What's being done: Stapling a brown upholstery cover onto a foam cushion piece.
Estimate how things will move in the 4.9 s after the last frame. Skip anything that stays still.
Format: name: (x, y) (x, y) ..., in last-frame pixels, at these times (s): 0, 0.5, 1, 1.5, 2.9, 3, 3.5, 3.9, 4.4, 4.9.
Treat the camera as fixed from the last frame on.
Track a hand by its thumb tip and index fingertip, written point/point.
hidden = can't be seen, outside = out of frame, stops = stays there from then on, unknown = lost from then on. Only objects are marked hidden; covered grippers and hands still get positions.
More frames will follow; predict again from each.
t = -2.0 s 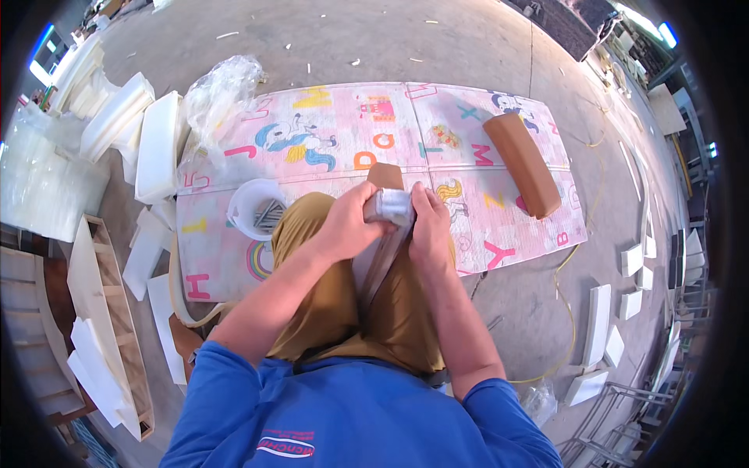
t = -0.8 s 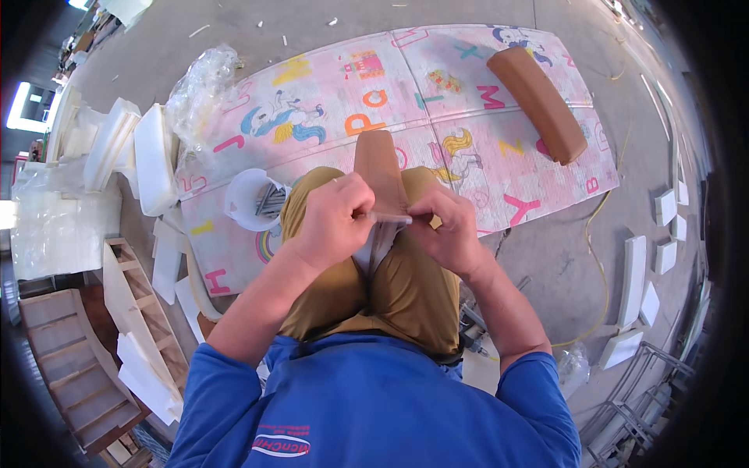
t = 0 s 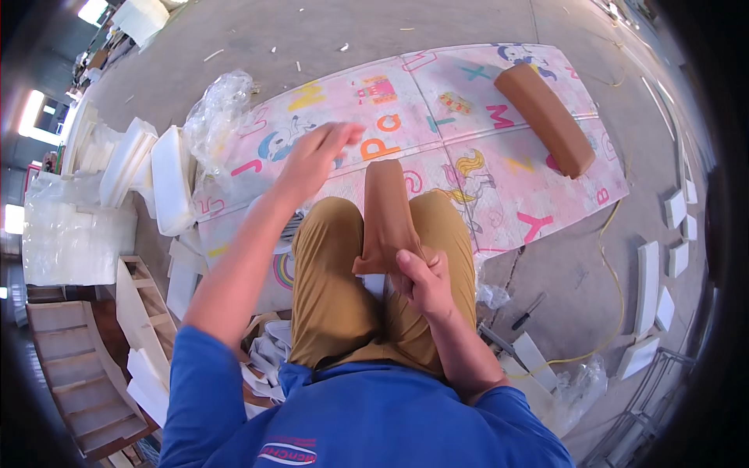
cushion piece with brown cover: (386, 222) (382, 220) (381, 228) (381, 241) (382, 232) (380, 228) (377, 216) (377, 210) (379, 212) (375, 201)
gray pneumatic staple gun: (491, 340) (491, 340) (491, 340) (491, 340) (527, 312) (497, 321) (416, 304) (415, 289) (412, 300) (397, 285)
left hand: (342, 126)/(359, 137) (401, 163)/(401, 180) (353, 298)/(369, 321) (378, 263)/(393, 284) (387, 256)/(392, 273) (387, 254)/(393, 273) (395, 255)/(396, 272) (397, 244)/(396, 268) (397, 246)/(407, 269) (394, 235)/(405, 247)
right hand: (399, 252)/(405, 280) (397, 258)/(410, 281) (396, 251)/(391, 279) (394, 264)/(387, 299) (519, 325)/(519, 317) (484, 347)/(490, 324) (440, 324)/(441, 296) (441, 309)/(440, 277) (441, 315)/(438, 279) (439, 303)/(431, 259)

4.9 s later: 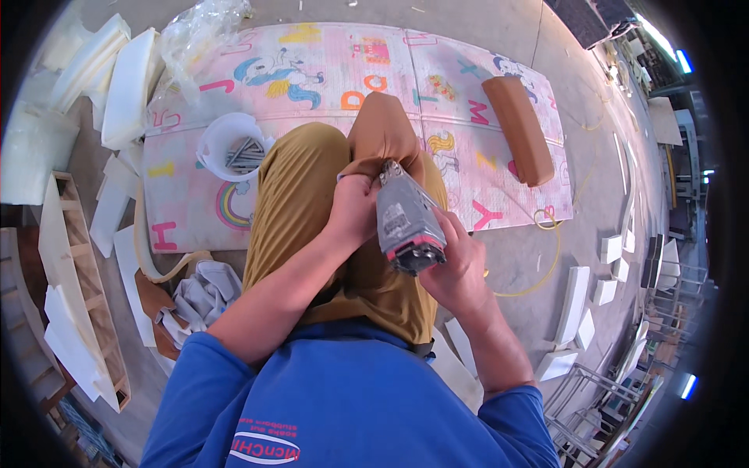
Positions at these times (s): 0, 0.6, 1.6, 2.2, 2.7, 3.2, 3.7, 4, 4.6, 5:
cushion piece with brown cover: (383, 138) (383, 143) (386, 136) (397, 151) (393, 151) (390, 154) (402, 167) (410, 200) (493, 260) (436, 275)
gray pneumatic staple gun: (406, 220) (424, 230) (414, 211) (470, 266) (423, 307) (417, 315) (422, 319) (425, 322) (435, 330) (435, 330)
left hand: (390, 177)/(395, 194) (394, 178)/(392, 209) (389, 197)/(394, 207) (377, 166)/(378, 160) (363, 162)/(365, 160) (360, 170)/(352, 158) (412, 210)/(394, 163) (365, 168)/(329, 97) (500, 286)/(517, 205) (511, 285)/(545, 227)
right hand: (424, 255)/(433, 207) (432, 259)/(443, 214) (424, 253)/(433, 201) (456, 283)/(463, 277) (418, 320)/(424, 313) (414, 318)/(421, 302) (407, 141)/(436, 113) (475, 228)/(488, 133) (526, 290)/(548, 204) (519, 292)/(538, 216)

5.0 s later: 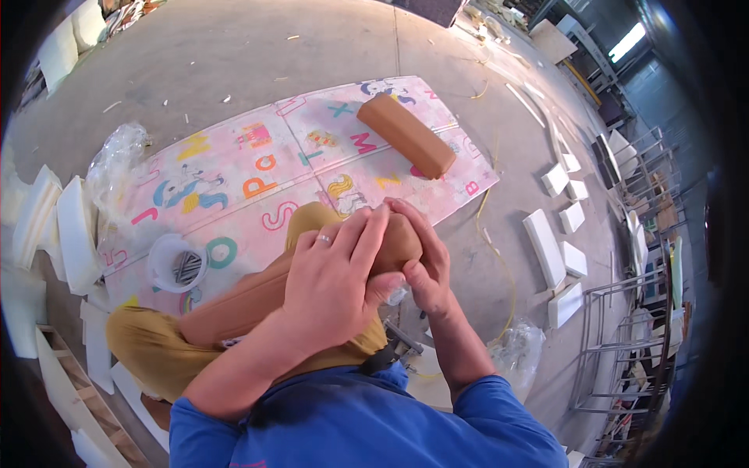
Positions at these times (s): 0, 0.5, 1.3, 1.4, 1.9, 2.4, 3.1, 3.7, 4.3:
cushion piece with brown cover: (281, 284) (357, 264) (289, 238) (293, 238) (360, 211) (289, 247) (204, 291) (200, 277) (206, 283)
left hand: (391, 268)/(382, 208) (400, 238)/(405, 227) (261, 287)/(223, 223) (271, 280)/(233, 217) (373, 220)/(349, 147) (245, 262)/(229, 178) (294, 269)/(274, 219) (197, 317)/(142, 269) (175, 279)/(139, 263)
right hand: (399, 269)/(397, 202) (386, 261)/(407, 188) (359, 199)/(352, 180) (356, 206)/(351, 183) (366, 213)/(364, 181) (369, 204)/(363, 182) (307, 265)/(297, 203) (336, 239)/(339, 175) (335, 247)/(325, 194)

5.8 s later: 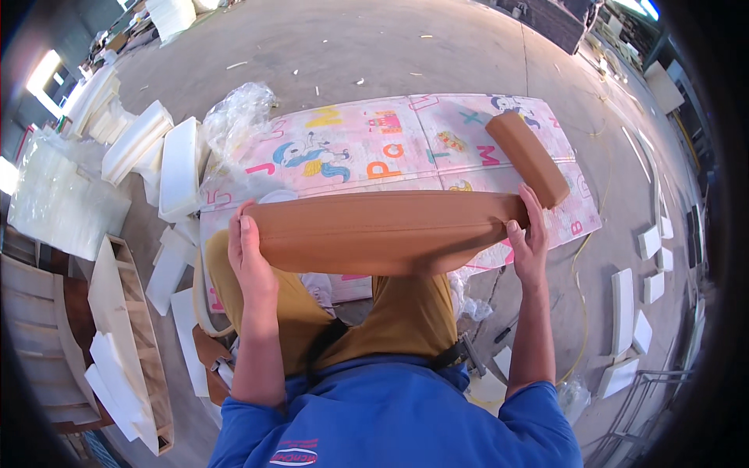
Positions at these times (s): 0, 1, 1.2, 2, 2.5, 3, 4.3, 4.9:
cushion piece with brown cover: (380, 232) (391, 199) (355, 164) (315, 199) (340, 197) (280, 283) (363, 255) (337, 261)
left hand: (241, 217)/(253, 201) (345, 189)/(339, 151) (290, 159)/(295, 142) (266, 218)/(296, 201) (258, 246)/(296, 212) (151, 281)/(167, 228) (276, 238)/(283, 224) (292, 249)/(296, 236)
right hand: (507, 222)/(520, 189) (524, 231)/(520, 222) (472, 240)/(470, 222) (371, 222)/(366, 189) (426, 213)/(409, 199) (394, 200)/(373, 191) (423, 222)/(414, 220) (329, 225)/(317, 218)

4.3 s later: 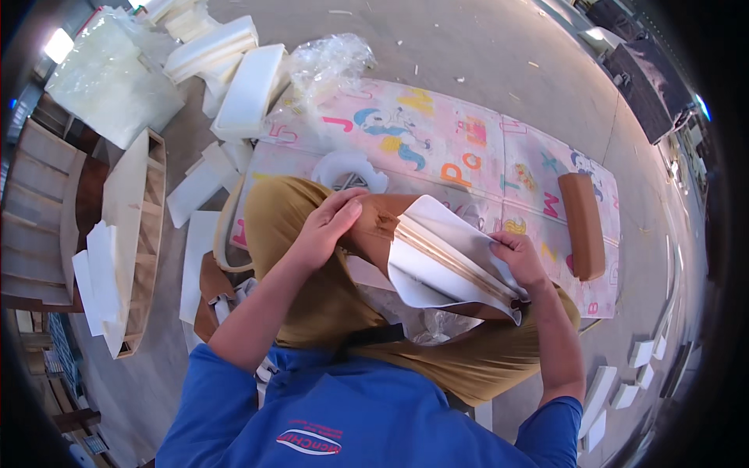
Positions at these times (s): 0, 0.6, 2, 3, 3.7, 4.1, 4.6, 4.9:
cushion piece with brown cover: (427, 257) (412, 259) (471, 251) (485, 277) (401, 243) (424, 239) (413, 249) (411, 250)
left hand: (356, 208)/(364, 194) (370, 227)/(378, 214) (566, 319)/(567, 294) (464, 229)/(458, 217) (415, 238)/(418, 201) (411, 214)/(415, 196) (399, 228)/(401, 218) (396, 233)/(404, 225)
right hand: (489, 249)/(481, 243) (415, 218)/(406, 205) (547, 285)/(546, 281) (529, 293)/(524, 282) (417, 231)/(410, 222) (445, 208)/(439, 200) (431, 233)/(424, 228) (424, 254)/(419, 246)

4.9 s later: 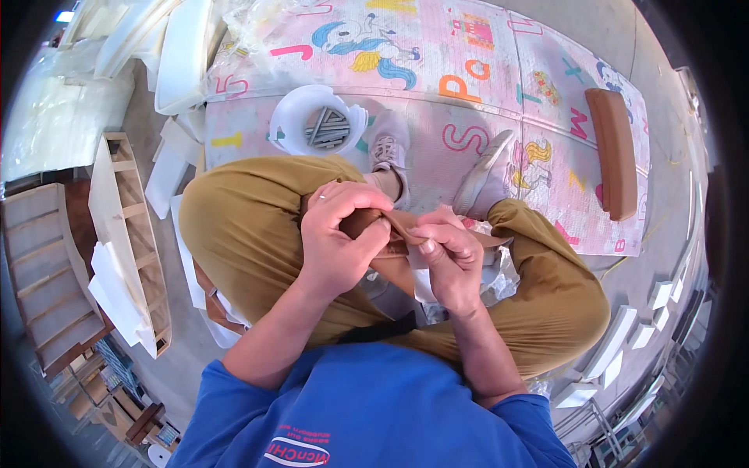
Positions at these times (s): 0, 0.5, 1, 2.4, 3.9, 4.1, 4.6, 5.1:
cushion piece with brown cover: (398, 243) (402, 245) (405, 248) (402, 268) (398, 219) (400, 221) (408, 236) (406, 230)
left hand: (373, 222)/(383, 209) (377, 224)/(385, 221) (380, 236)/(387, 214) (396, 238)/(410, 213) (380, 193)/(377, 173) (388, 194)/(387, 171) (393, 203)/(398, 155) (392, 210)/(394, 144)
right hand: (417, 244)/(409, 235) (415, 261)/(410, 248) (403, 270)/(399, 260) (415, 277)/(409, 266) (412, 189)/(407, 180) (423, 200)/(415, 194) (405, 233)/(406, 222) (396, 241)/(401, 231)

